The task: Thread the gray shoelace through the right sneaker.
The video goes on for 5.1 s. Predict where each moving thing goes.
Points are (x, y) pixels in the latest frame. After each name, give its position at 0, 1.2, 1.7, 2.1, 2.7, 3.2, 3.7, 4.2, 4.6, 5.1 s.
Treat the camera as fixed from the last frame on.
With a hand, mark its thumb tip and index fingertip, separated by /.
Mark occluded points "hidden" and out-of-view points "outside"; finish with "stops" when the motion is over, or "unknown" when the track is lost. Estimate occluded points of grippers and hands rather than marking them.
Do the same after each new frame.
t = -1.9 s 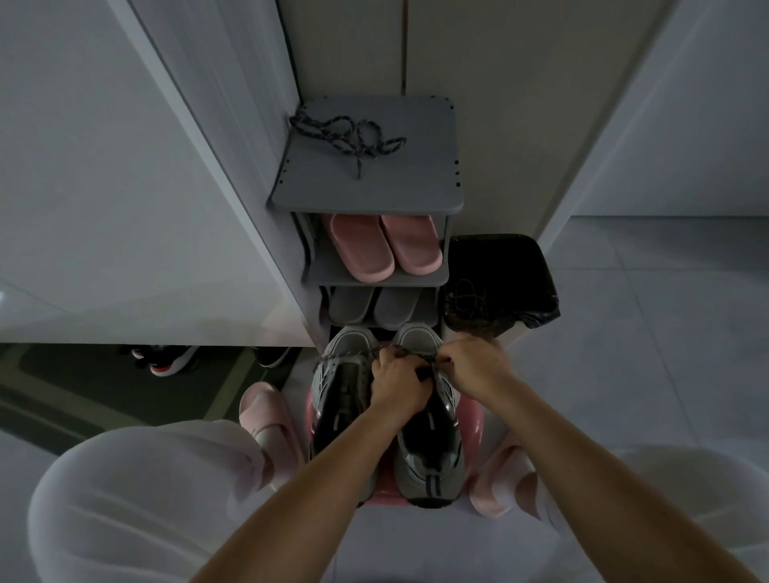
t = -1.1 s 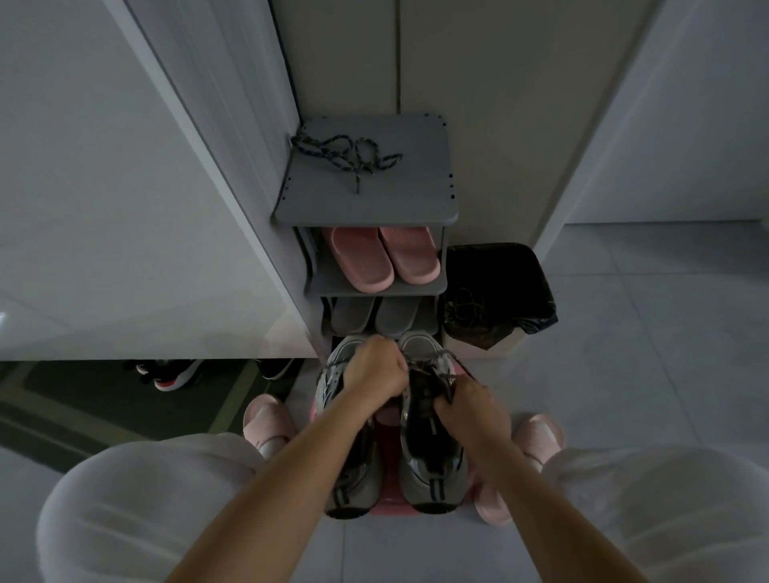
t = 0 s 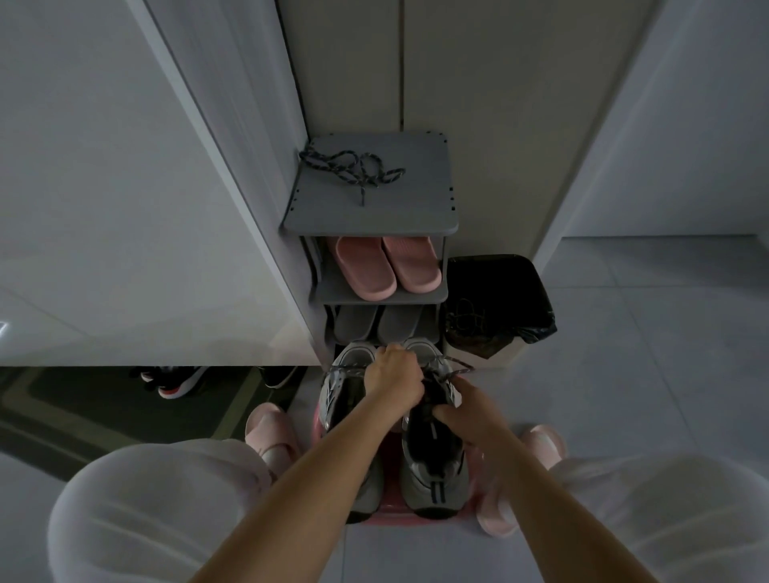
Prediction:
gray patterned shoelace: (440, 365) (401, 383) (396, 384) (416, 365) (388, 289) (387, 362) (406, 369) (406, 368) (407, 370) (445, 374)
left hand: (415, 373)/(414, 366) (362, 380)/(367, 393) (361, 363)/(368, 368) (404, 350)/(395, 366) (348, 331)/(352, 336) (367, 362)/(364, 365) (401, 361)/(395, 363) (405, 375)/(398, 384) (417, 386)/(404, 369) (399, 388)/(394, 372)
right hand: (436, 407)/(440, 374) (440, 407)/(456, 369) (431, 414)/(444, 385) (431, 374)/(434, 377) (401, 282)/(398, 286) (412, 349)/(413, 360) (422, 383)/(426, 399) (415, 385)/(412, 390) (419, 387)/(416, 395) (506, 367)/(502, 380)

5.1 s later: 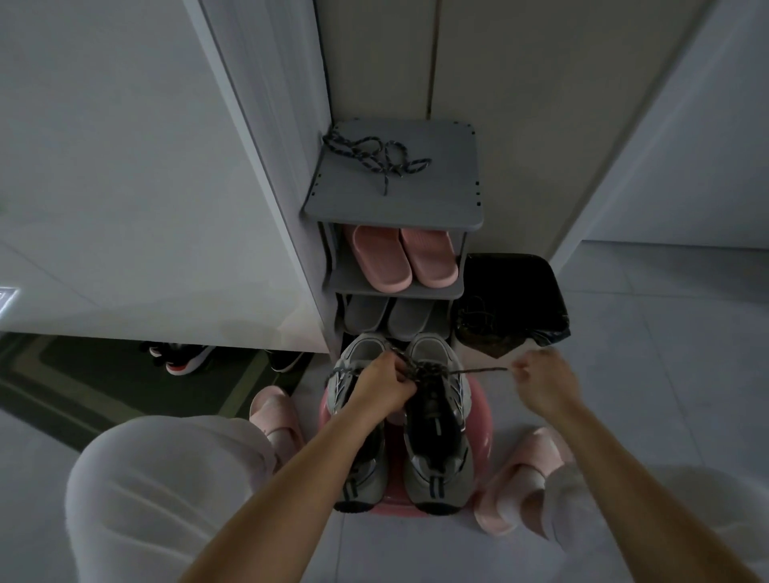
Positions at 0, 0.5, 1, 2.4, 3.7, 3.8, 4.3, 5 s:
gray patterned shoelace: (457, 371) (420, 369) (443, 372) (492, 357) (478, 343) (476, 343) (464, 348) (443, 366)
left hand: (410, 383)/(405, 366) (415, 385)/(406, 370) (416, 383)/(405, 371) (440, 366)/(436, 368) (437, 383)/(437, 374) (441, 385)/(438, 373) (441, 385)/(440, 373) (413, 363)/(418, 364)
right hand: (519, 369)/(514, 381) (425, 367)/(422, 365) (472, 367)/(472, 368) (538, 337)/(537, 347) (464, 375)/(466, 379) (459, 375)/(463, 383) (448, 382)/(456, 393) (451, 405)/(456, 412)

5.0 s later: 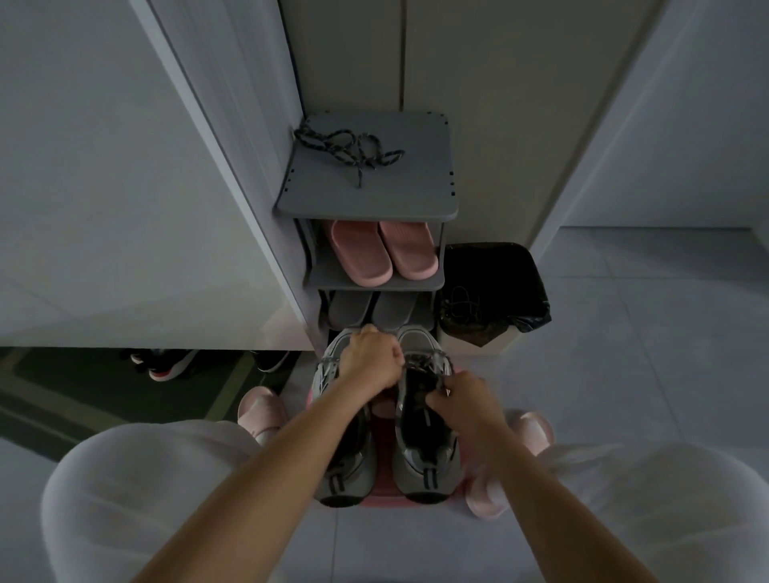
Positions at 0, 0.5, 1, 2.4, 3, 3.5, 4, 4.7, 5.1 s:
gray patterned shoelace: (425, 357) (390, 364) (434, 364) (414, 360) (413, 367) (408, 367) (398, 350) (394, 321) (398, 356)
left hand: (396, 356)/(401, 357) (300, 382)/(295, 396) (418, 372)/(420, 363) (415, 378)/(404, 354) (398, 370)/(396, 367) (386, 360)/(383, 365) (397, 327)/(385, 343) (364, 352)/(357, 364) (392, 358)/(390, 358)
right hand: (435, 395)/(440, 402) (421, 393)/(427, 381) (428, 391)/(432, 388) (424, 363)/(425, 363) (417, 390)/(441, 399) (420, 381)/(436, 384) (403, 352)/(404, 355) (400, 283)/(401, 280) (410, 369)/(409, 377)

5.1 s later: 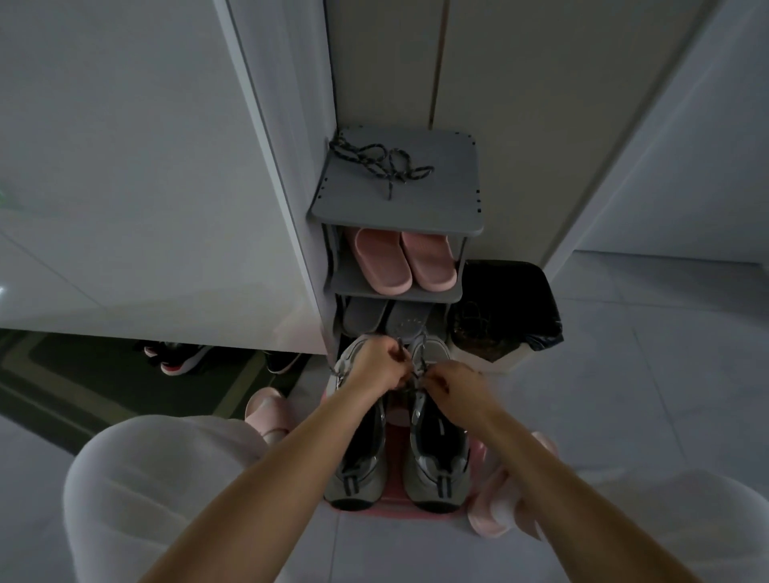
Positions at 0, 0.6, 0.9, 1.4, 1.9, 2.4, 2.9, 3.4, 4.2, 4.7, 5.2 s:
gray patterned shoelace: (416, 364) (420, 364) (422, 369) (420, 372) (423, 373) (426, 375) (452, 382) (436, 373) (440, 377) (461, 386) (471, 358)
left hand: (410, 365)/(409, 365) (413, 370)/(410, 368) (415, 370)/(411, 369) (417, 374)/(410, 375) (419, 378)/(411, 375) (431, 412)/(406, 378) (428, 407)/(416, 363) (421, 403)/(420, 377) (424, 405)/(421, 377) (430, 393)/(421, 374) (409, 368)/(406, 360)
right hand: (427, 378)/(425, 385) (431, 382)/(430, 386) (431, 382)/(427, 384) (430, 385)/(422, 386) (429, 386)/(418, 386) (432, 381)/(432, 388) (506, 384)/(512, 391) (451, 372)/(447, 374) (463, 379)/(462, 390) (513, 402)/(510, 406) (515, 381)/(512, 394)

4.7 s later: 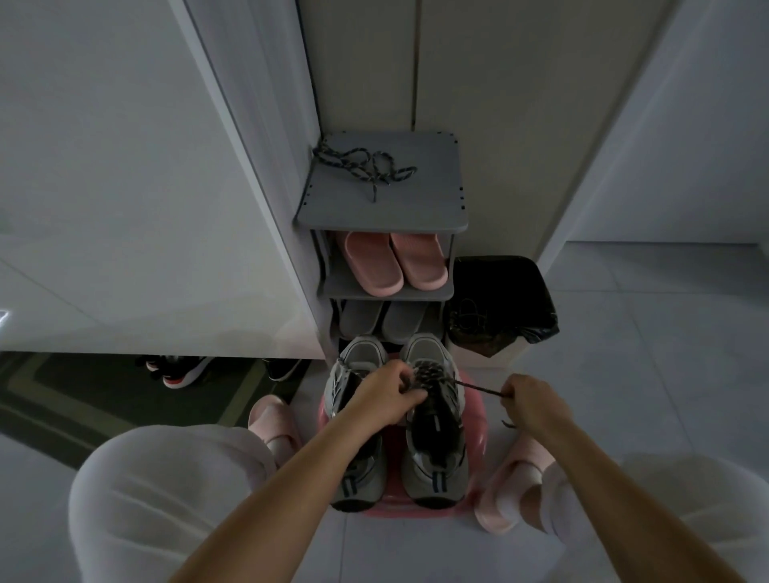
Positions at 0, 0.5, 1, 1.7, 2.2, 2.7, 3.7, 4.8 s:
gray patterned shoelace: (457, 382) (464, 354) (456, 333) (445, 370) (444, 380) (426, 375) (429, 378) (435, 379)
left hand: (424, 390)/(415, 373) (402, 367)/(400, 360) (460, 384)/(448, 390) (437, 390)/(438, 379) (431, 384)/(435, 377) (374, 369)/(374, 374) (398, 369)/(402, 379) (425, 379)/(428, 378)
right hand: (509, 395)/(506, 399) (508, 374)/(506, 387) (456, 361)/(463, 372) (447, 378)/(457, 391) (435, 401)/(443, 394) (434, 402)/(438, 399) (429, 404)/(451, 389) (444, 399)/(447, 407)

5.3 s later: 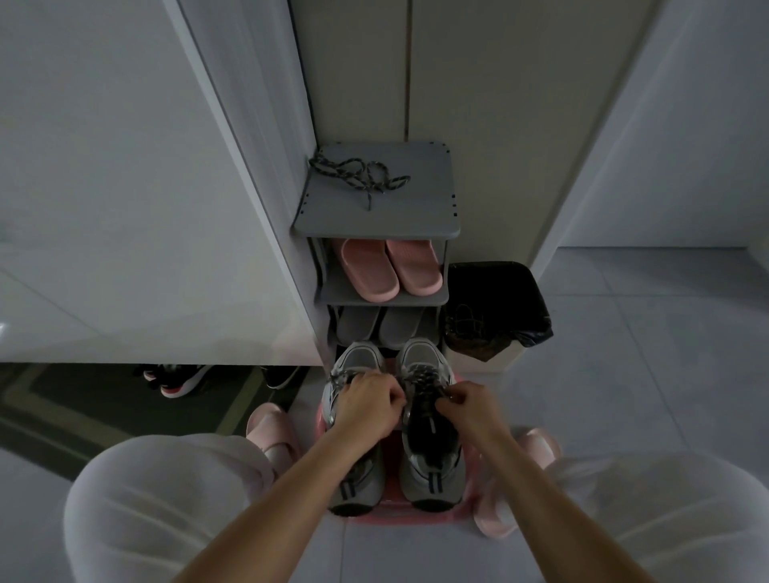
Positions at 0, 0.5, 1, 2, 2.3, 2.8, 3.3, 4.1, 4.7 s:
gray patterned shoelace: (419, 380) (420, 376) (407, 324) (415, 372) (416, 375) (418, 377) (443, 382) (423, 378) (451, 388)
left hand: (404, 392)/(402, 393) (401, 363)/(386, 379) (385, 313)/(390, 323) (405, 377)/(403, 381) (413, 383)/(404, 384) (409, 402)/(414, 378) (404, 405)/(405, 393) (412, 402)/(402, 394) (414, 400)/(403, 396)
right hand: (433, 400)/(437, 402) (443, 382)/(446, 396) (409, 304)/(408, 309) (424, 390)/(422, 392) (418, 391)/(413, 390) (419, 393)/(417, 407) (491, 380)/(483, 387) (432, 384)/(438, 387) (505, 389)/(511, 400)

